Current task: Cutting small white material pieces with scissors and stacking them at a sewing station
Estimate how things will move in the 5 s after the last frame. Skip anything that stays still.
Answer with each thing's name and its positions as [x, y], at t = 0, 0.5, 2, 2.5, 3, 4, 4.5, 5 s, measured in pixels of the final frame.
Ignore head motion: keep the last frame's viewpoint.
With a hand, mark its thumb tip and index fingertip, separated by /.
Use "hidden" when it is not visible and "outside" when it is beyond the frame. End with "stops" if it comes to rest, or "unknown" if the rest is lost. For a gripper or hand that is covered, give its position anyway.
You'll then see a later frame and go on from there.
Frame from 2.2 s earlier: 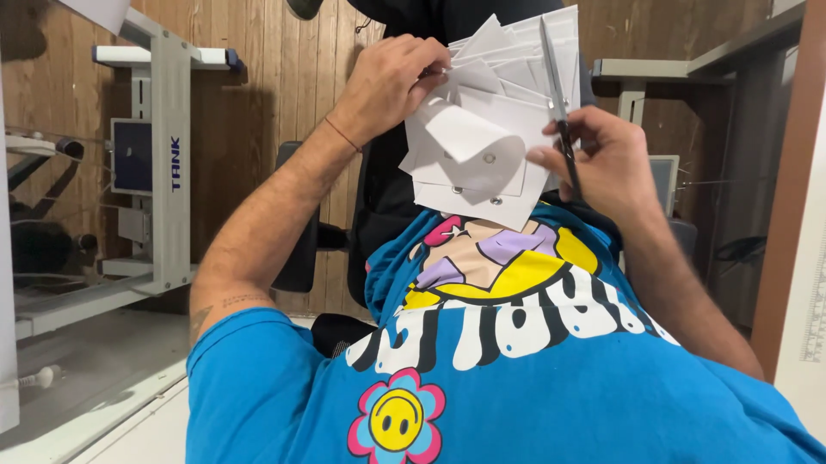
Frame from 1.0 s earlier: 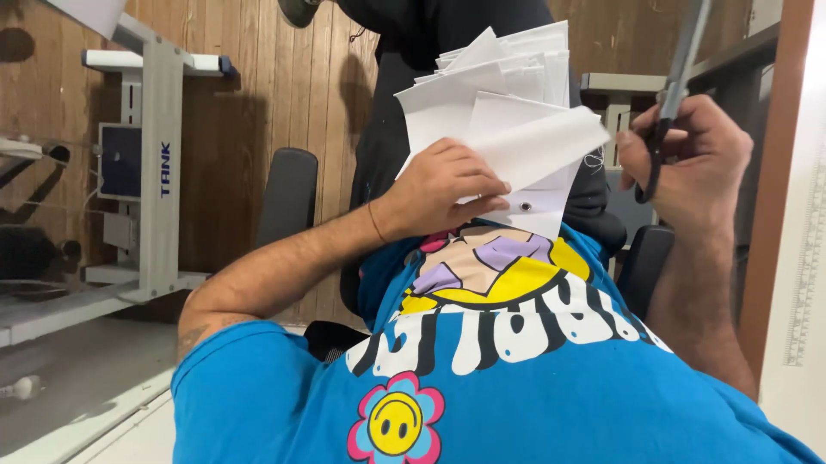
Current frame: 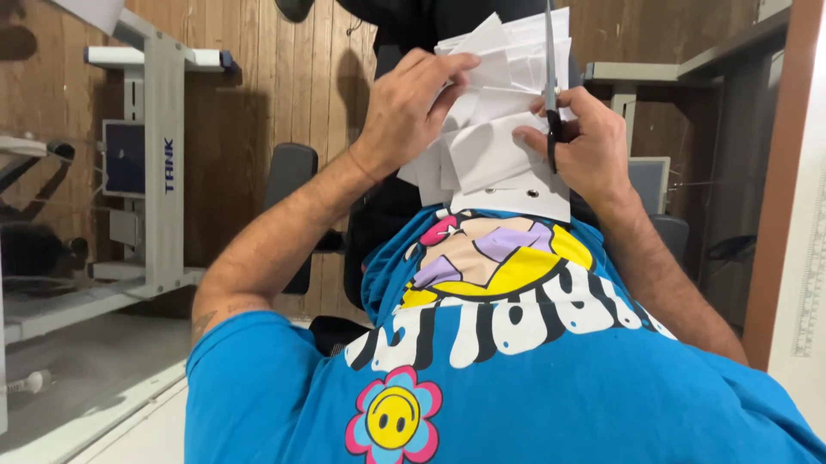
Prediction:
black-handled scissors: [551, 103] [556, 193] [719, 105] hidden hidden hidden hidden hidden
loose pile of white fabric pieces: [501, 97] [501, 97] [501, 97] [499, 122] [505, 123] [511, 79] [521, 45] [525, 20]
left hand: [464, 81]/[475, 61] [460, 111]/[451, 99] [345, 44]/outside [424, 115]/[390, 79] [472, 121]/[405, 64] [497, 47]/outside outside [502, 128]/[499, 94]
right hand: [518, 131]/[542, 110] [583, 220]/[553, 232] [656, 132]/[693, 94] unknown

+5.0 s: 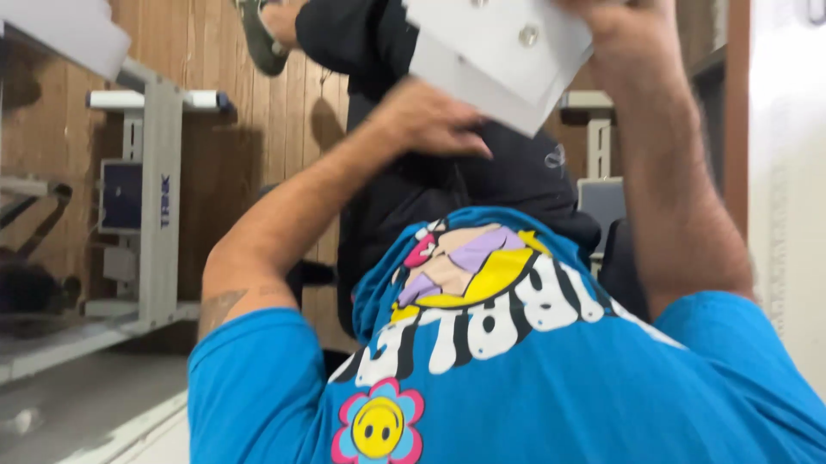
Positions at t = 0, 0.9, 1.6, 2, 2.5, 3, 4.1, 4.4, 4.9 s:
loose pile of white fabric pieces: [497, 52] outside outside outside [479, 110] [486, 111] [527, 162] stops
stack of white eyelet fabric pieces: hidden hidden hidden hidden hidden hidden [586, 58] [543, 86] [520, 95]
white fabric piece with eyelets: hidden hidden hidden hidden hidden hidden [415, 73] [406, 150] [532, 96]
left hand: [486, 150]/[482, 120] [451, 175]/[396, 171] [422, 49]/[394, 72] outside [426, 130]/[416, 96] [425, 86]/[411, 66] [358, 52]/[363, 35] [458, 108]/[472, 117] [590, 144]/[594, 147]
right hand: outside outside outside [532, 23]/outside [490, 134]/[497, 85] [523, 89]/[543, 41] [659, 22]/[657, 15] [586, 31]/[577, 27] [576, 100]/[567, 101]

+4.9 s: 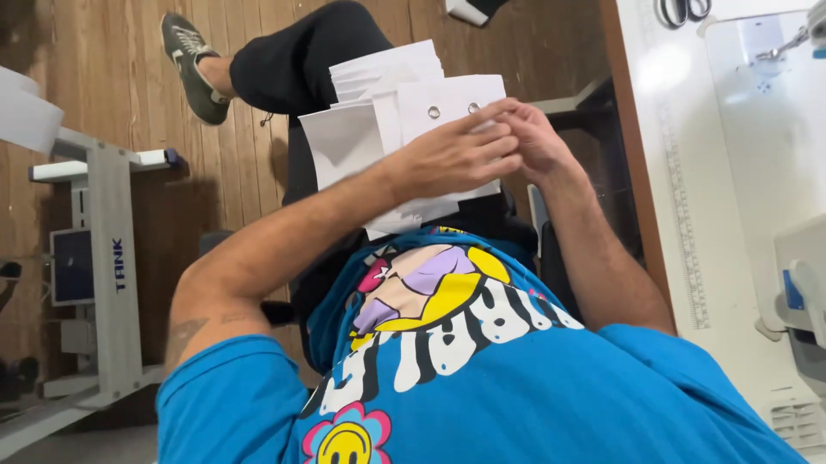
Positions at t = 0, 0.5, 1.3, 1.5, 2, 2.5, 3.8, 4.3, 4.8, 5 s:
stack of white eyelet fabric pieces: [445, 116] [468, 126] [461, 123] [467, 128] [479, 122] [476, 113] [457, 124] [458, 124] [448, 111] [471, 172]
white fabric piece with eyelets: [452, 116] [472, 124] hidden hidden hidden hidden hidden hidden hidden hidden
white fabric piece with eyelets: [351, 148] [370, 169] [453, 118] [469, 132] [482, 121] [479, 113] hidden hidden hidden hidden
white fabric piece with eyelets: hidden hidden hidden hidden [382, 174] [295, 148] hidden hidden hidden hidden
white fabric piece with eyelets: hidden hidden hidden hidden hidden hidden [348, 163] [325, 160] [471, 103] [463, 138]
left hand: [508, 153]/[513, 155] [340, 153]/[322, 138] [410, 89]/[396, 74] [423, 105]/[401, 89] [371, 144]/[335, 118] [252, 137]/[257, 121] [314, 152]/[303, 124] [287, 125]/[311, 107] [514, 148]/[515, 141] [481, 112]/[506, 98]
right hand: [496, 114]/[489, 115] [495, 111]/[494, 98] [533, 76]/[484, 72] [484, 117]/[488, 97] [498, 108]/[502, 94] [496, 95]/[499, 81] [476, 101]/[477, 83] [481, 97]/[479, 88] [539, 65]/[503, 108] [472, 118]/[478, 110]

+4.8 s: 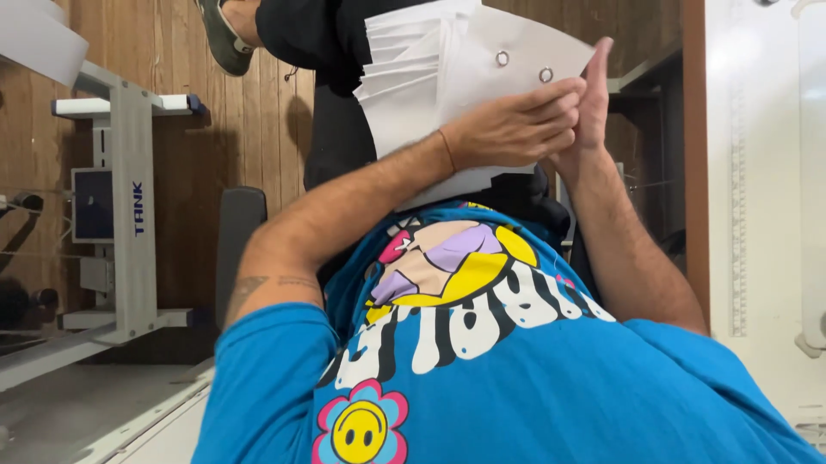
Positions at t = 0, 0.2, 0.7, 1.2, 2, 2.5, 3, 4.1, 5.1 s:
stack of white eyelet fabric pieces: [497, 77] [511, 147] [503, 118] [522, 114] [546, 111] [527, 118] [517, 104] [563, 114] [531, 107]
white fabric piece with eyelets: [523, 71] [508, 109] [506, 125] [526, 107] hidden hidden hidden hidden hidden
white fabric piece with eyelets: hidden hidden [413, 142] [365, 88] [549, 107] [530, 118] hidden hidden hidden
white fabric piece with eyelets: hidden hidden hidden hidden [431, 124] [344, 68] [517, 130] [562, 116] hidden
white fabric piece with eyelets: hidden hidden hidden hidden hidden [421, 123] [421, 123] [460, 92] [533, 94]
left hand: [562, 126]/[564, 119] [534, 81]/[566, 68] [392, 124]/[377, 135] [312, 55]/[325, 53] [401, 89]/[380, 67] outside [566, 189]/[572, 191] [401, 29]/[409, 14] [453, 59]/[472, 71]
right hand: [607, 36]/[558, 80] [520, 88]/[528, 80] [532, 98]/[534, 84] [554, 82]/[544, 75] [561, 97]/[572, 72] [549, 98]/[554, 78] [640, 86]/[536, 114] [581, 79]/[563, 79] [555, 91]/[555, 75]

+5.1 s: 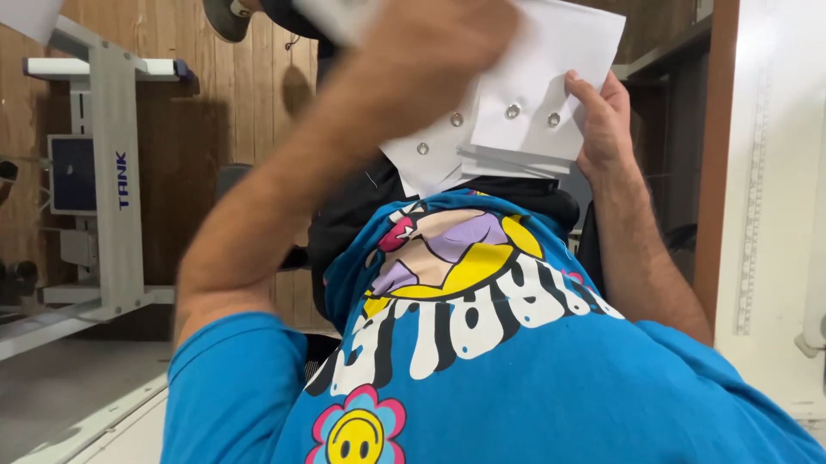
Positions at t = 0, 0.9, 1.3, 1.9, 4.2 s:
stack of white eyelet fabric pieces: [542, 93] [538, 94] [531, 91] [538, 87] [529, 118]
white fabric piece with eyelets: [338, 19] [541, 84] [536, 83] hidden hidden
white fabric piece with eyelets: hidden [400, 101] [392, 66] [541, 79] hidden
left hand: [468, 38]/[488, 52] [361, 111]/[352, 103] [367, 17]/outside [419, 82]/[364, 40] unknown
right hand: [568, 77]/[569, 60] [565, 91]/[567, 62] [573, 79]/[567, 56] [558, 91]/[567, 65] [651, 60]/[552, 55]

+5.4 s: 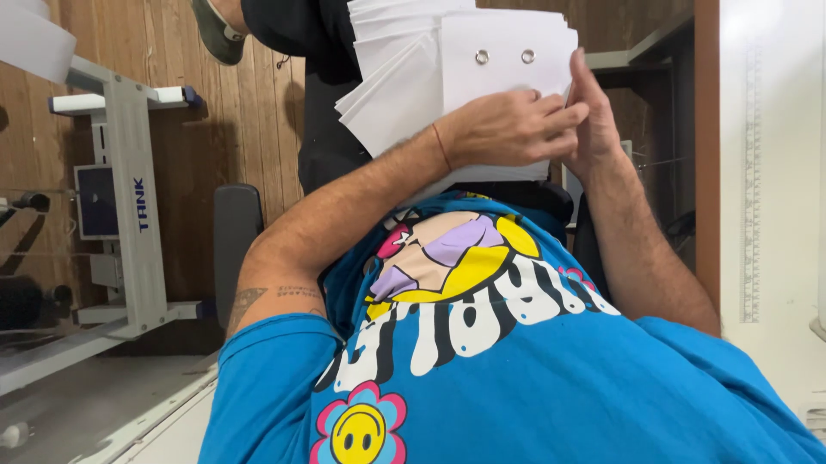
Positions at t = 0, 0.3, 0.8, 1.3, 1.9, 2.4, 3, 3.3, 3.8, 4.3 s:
stack of white eyelet fabric pieces: [506, 80] [524, 85] [532, 81] [532, 83] [532, 85] [530, 85] [525, 83] [551, 66] [523, 82] [521, 90]
white fabric piece with eyelets: [506, 77] [523, 81] [534, 74] hidden hidden hidden hidden hidden hidden hidden
white fabric piece with eyelets: hidden hidden [412, 134] [498, 92] [534, 87] [530, 88] hidden hidden hidden hidden
white fabric piece with eyelets: hidden hidden hidden hidden [409, 123] [398, 56] [530, 79] [554, 67] [528, 75] hidden
white fabric piece with eyelets: hidden hidden hidden hidden hidden [416, 140] [416, 140] [416, 140] [415, 105] [528, 89]
left hand: [561, 133]/[571, 130] [463, 66]/[457, 60] [375, 115]/[361, 119] [485, 1]/[476, 8] [377, 122]/[352, 106] [338, 31]/[336, 7] [538, 205]/[533, 188] [373, 116]/[332, 97] [344, 42]/[342, 41] [510, 33]/outside
right hand: [570, 58]/[527, 58] [560, 76]/[555, 58] [570, 63]/[565, 45] [579, 53]/[553, 65] [559, 92]/[557, 52] [557, 94]/[557, 56] [546, 74]/[557, 62] [569, 74]/[585, 45] [536, 84]/[545, 63] [542, 83]/[547, 65]

